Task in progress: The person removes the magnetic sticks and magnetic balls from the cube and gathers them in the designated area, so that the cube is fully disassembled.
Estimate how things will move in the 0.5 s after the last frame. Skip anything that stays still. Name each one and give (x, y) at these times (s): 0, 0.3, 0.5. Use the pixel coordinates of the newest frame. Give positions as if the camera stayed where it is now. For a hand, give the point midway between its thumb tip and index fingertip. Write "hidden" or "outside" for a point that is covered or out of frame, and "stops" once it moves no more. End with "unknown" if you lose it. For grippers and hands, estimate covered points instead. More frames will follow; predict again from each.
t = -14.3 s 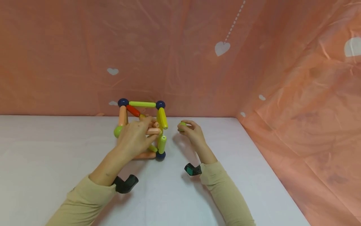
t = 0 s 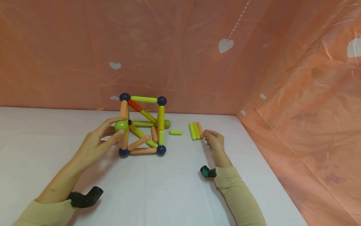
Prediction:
right hand: (202, 132) (189, 127) (180, 126)

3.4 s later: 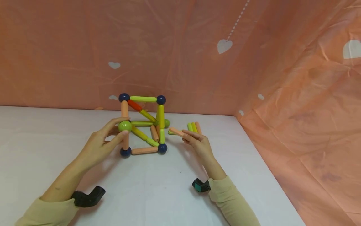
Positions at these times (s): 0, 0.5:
long peach magnetic stick: (179, 133) (198, 127)
right hand: (182, 133) (199, 129)

